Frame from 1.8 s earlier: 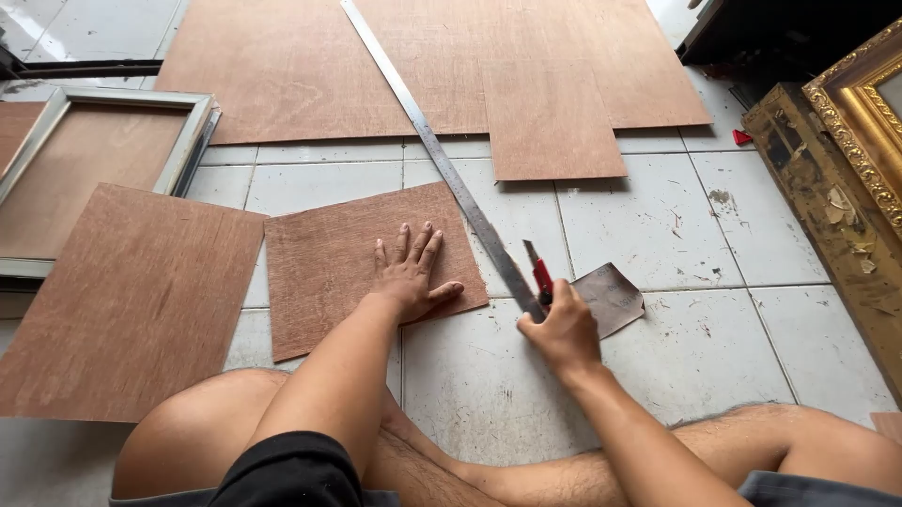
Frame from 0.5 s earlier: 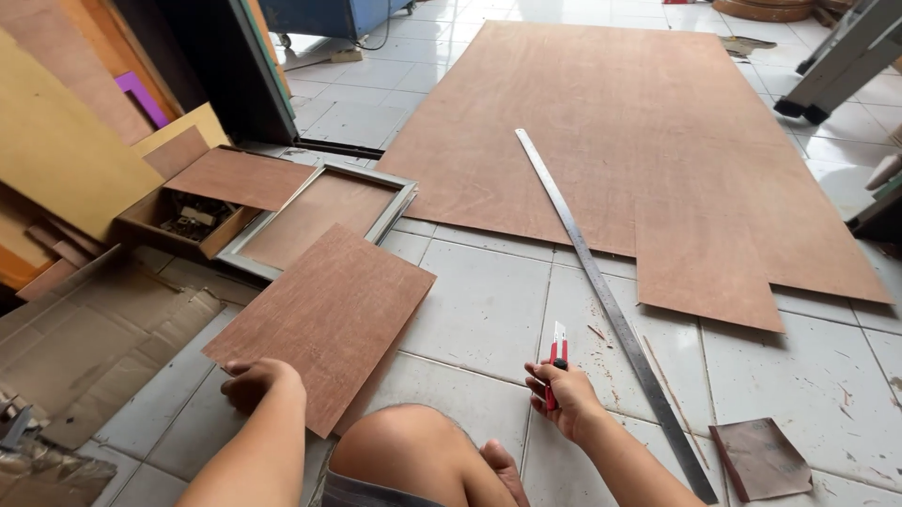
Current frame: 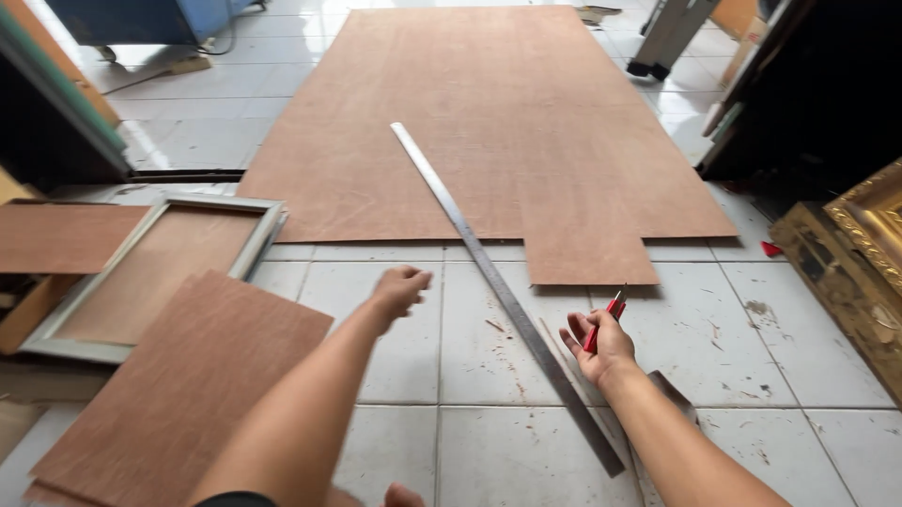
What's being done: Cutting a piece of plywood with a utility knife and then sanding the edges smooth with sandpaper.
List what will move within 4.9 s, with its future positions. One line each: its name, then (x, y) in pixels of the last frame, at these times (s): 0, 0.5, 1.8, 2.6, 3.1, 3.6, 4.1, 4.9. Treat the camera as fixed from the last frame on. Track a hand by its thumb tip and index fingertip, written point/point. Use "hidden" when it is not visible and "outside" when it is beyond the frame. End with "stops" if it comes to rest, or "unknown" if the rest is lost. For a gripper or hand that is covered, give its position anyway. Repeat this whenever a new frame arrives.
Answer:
small plywood panel: (582, 232) (608, 203) (370, 325) (378, 337) (377, 342) (409, 376) (396, 364) (397, 363)
long steel ruler: (490, 273) (510, 250) (474, 278) (482, 258) (481, 266) (464, 296) (456, 283) (466, 271)
red utility knife: (605, 321) (645, 254) (555, 348) (578, 316) (578, 324) (527, 381) (518, 409) (513, 420)
left hand: (430, 277)/(423, 278) (531, 254)/(523, 258) (419, 369)/(413, 370) (417, 369)/(401, 386) (410, 374)/(392, 390) (446, 405)/(478, 444) (470, 349)/(453, 321) (484, 333)/(470, 302)
right hand: (590, 318)/(596, 314) (614, 260)/(627, 256) (549, 376)/(556, 374) (559, 356)/(573, 352) (560, 363)/(572, 360) (519, 411)/(525, 411) (513, 432)/(519, 416) (513, 430)/(521, 423)

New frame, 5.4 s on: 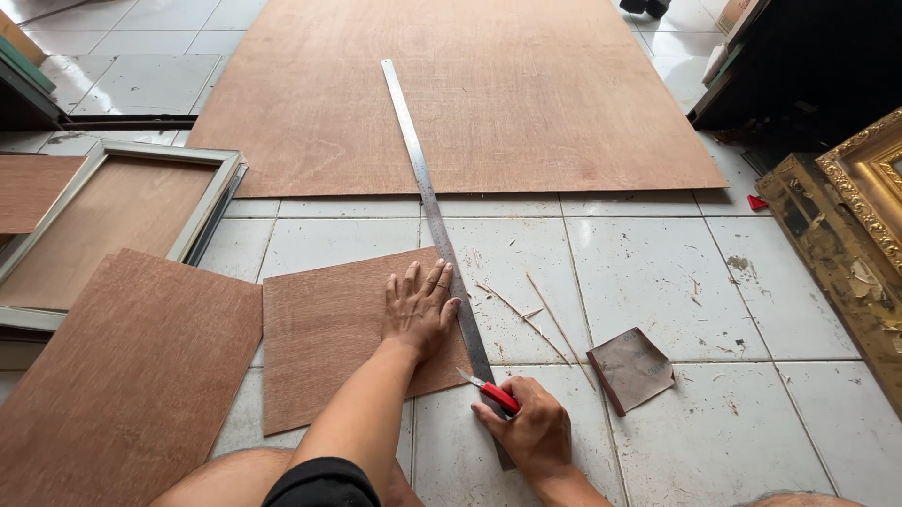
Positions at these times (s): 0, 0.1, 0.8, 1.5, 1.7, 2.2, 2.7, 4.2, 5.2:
red utility knife: (496, 396) (495, 397) (489, 417) (489, 420) (490, 418) (487, 415) (490, 416) (488, 420) (459, 243)
left hand: (457, 300)/(447, 267) (457, 300)/(447, 267) (457, 300)/(444, 266) (456, 302)/(442, 268) (456, 301)/(442, 267) (455, 301)/(443, 266) (456, 301)/(445, 267) (470, 348)/(446, 267) (460, 335)/(444, 268)
right hand: (478, 408)/(501, 400) (479, 410)/(500, 402) (474, 425)/(499, 413) (481, 424)/(499, 422) (467, 424)/(501, 422) (479, 424)/(498, 420) (478, 423)/(497, 421) (462, 426)/(502, 428) (462, 253)/(462, 272)

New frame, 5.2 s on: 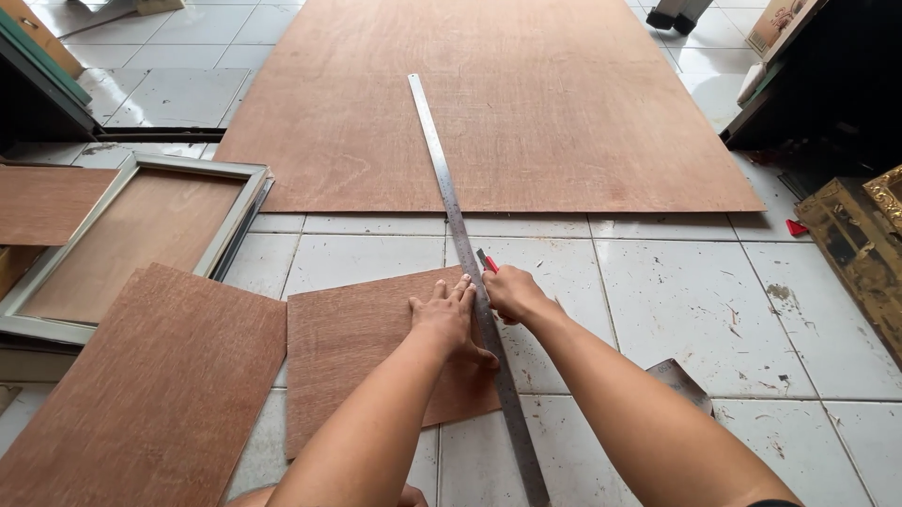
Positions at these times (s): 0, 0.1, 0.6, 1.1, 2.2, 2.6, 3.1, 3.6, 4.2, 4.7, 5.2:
long steel ruler: (467, 259) (468, 260) (464, 261) (466, 267) (463, 282) (461, 272) (457, 257) (461, 274) (457, 262) (469, 270) (473, 307)
red utility knife: (489, 265) (486, 265) (488, 285) (497, 316) (526, 465) (546, 427) (478, 264) (525, 458) (493, 267) (515, 378) (536, 444)
left hand: (489, 363)/(473, 290) (488, 361)/(473, 291) (483, 365)/(473, 293) (481, 365)/(476, 296) (484, 374)/(470, 303) (491, 377)/(469, 298) (479, 364)/(469, 296) (480, 372)/(470, 304) (485, 365)/(472, 293) (494, 371)/(475, 300) (497, 379)/(466, 309)
right hand: (492, 276)/(491, 295) (490, 275)/(493, 293) (489, 297)/(497, 311) (503, 323)/(512, 339) (531, 467)/(538, 478) (548, 418)/(547, 440) (489, 277)/(490, 293) (534, 463)/(539, 477) (493, 279)/(499, 290) (514, 384)/(526, 401) (509, 473)/(548, 440)

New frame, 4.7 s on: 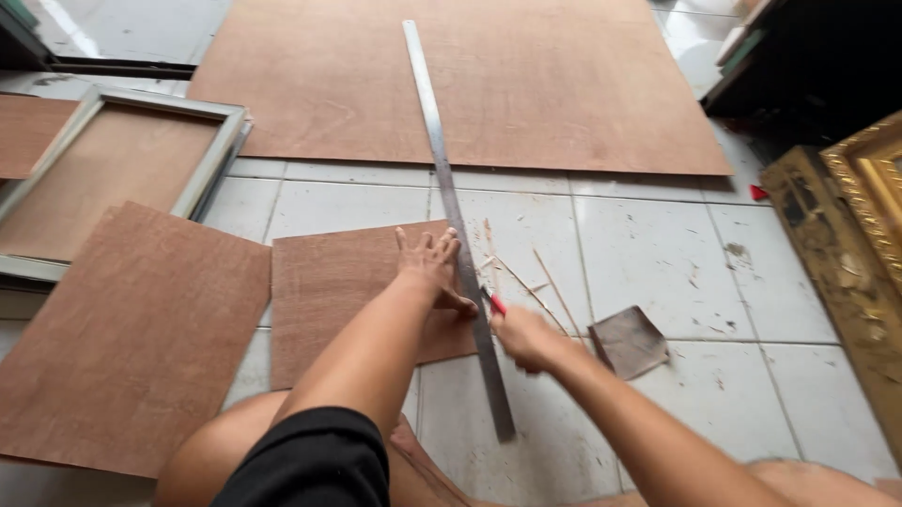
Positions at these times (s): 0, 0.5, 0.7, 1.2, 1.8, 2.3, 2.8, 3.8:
small plywood panel: (368, 301) (372, 302) (370, 302) (388, 310) (323, 263) (333, 285) (417, 309) (397, 298)
long steel ruler: (452, 207) (457, 222) (448, 190) (602, 146) (654, 180) stops
red utility knife: (496, 303) (512, 351) (522, 312) (715, 259) (745, 300) stops
folded brown sandpaper: (627, 342) (627, 342) (627, 342) (627, 342) (627, 342) (627, 342) (639, 328) (520, 328)
left hand: (473, 311)/(456, 246) (475, 319)/(446, 254) (429, 297)/(407, 255) (435, 267)/(407, 223) (358, 157)/(328, 173) (373, 186)/(347, 200) (449, 242)/(439, 186) (479, 337)/(464, 264)
right hand: (493, 319)/(503, 338) (486, 400)/(523, 370) (504, 360)/(523, 334) (690, 293)/(702, 284) (551, 312)/(561, 267) (555, 253)/(574, 222) (611, 357)/(614, 358) (492, 353)/(499, 318)

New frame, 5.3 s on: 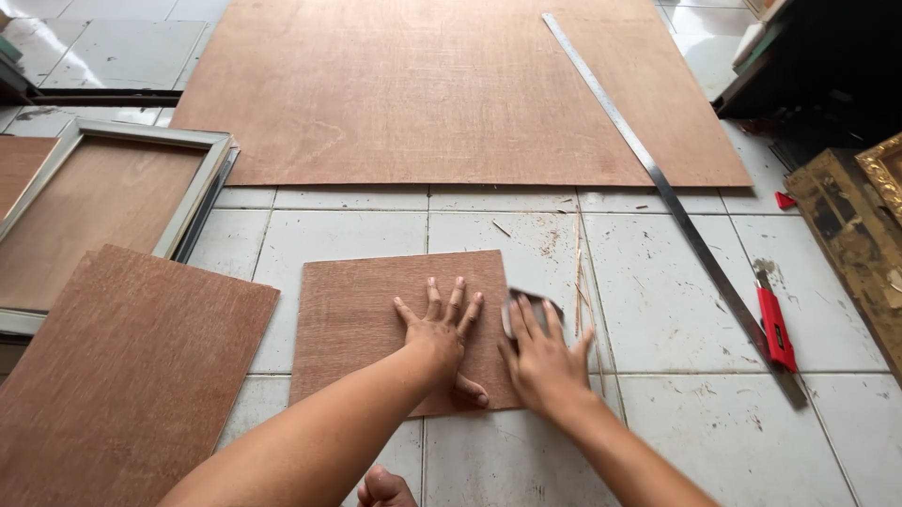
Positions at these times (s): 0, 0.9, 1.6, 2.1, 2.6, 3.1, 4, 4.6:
folded brown sandpaper: (531, 313) (535, 323) (555, 393) (549, 411) (537, 348) (521, 268) (538, 313) (528, 263)
left hand: (488, 402)/(476, 295) (491, 402)/(481, 298) (494, 403)/(479, 300) (494, 401)/(477, 299) (477, 387)/(470, 291) (497, 396)/(478, 292) stops
right hand: (498, 335)/(511, 309) (509, 345)/(516, 311) (516, 398)/(526, 366) (512, 421)/(522, 383) (504, 363)/(513, 330) (491, 283)/(503, 260) (506, 332)/(514, 305) (495, 278)/(507, 257)

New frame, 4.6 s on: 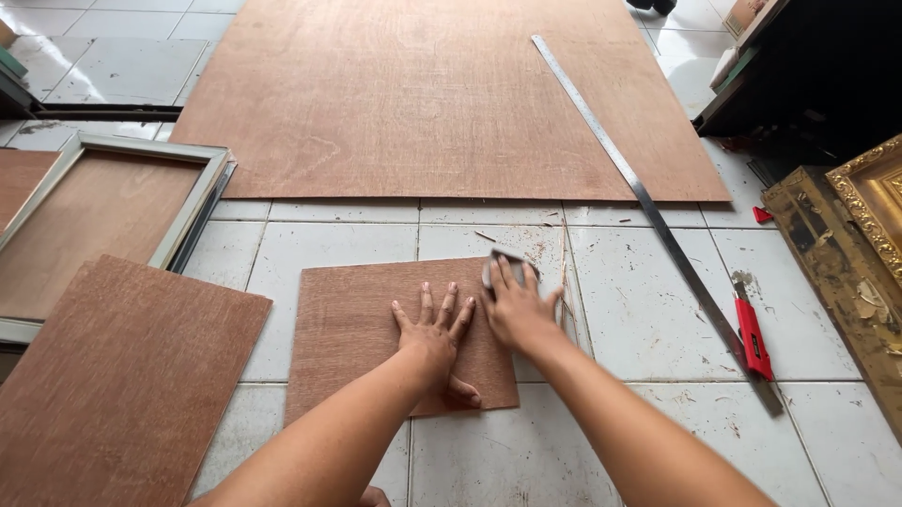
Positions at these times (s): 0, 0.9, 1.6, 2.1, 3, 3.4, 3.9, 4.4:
folded brown sandpaper: (510, 272) (530, 361) (534, 395) (542, 437) (519, 312) (517, 296) (526, 365) (535, 353)
left hand: (480, 404)/(468, 301) (482, 408)/(471, 305) (487, 406)/(473, 301) (488, 407)/(478, 301) (474, 386)/(481, 307) (458, 355)/(489, 309) (479, 415)/(483, 308) (489, 410)/(492, 303)
right hand: (481, 288)/(493, 268) (499, 390)/(509, 359) (506, 434)/(512, 385) (510, 477)/(517, 422) (491, 335)/(501, 306) (495, 312)/(508, 289) (494, 392)/(509, 351) (500, 378)/(514, 340)

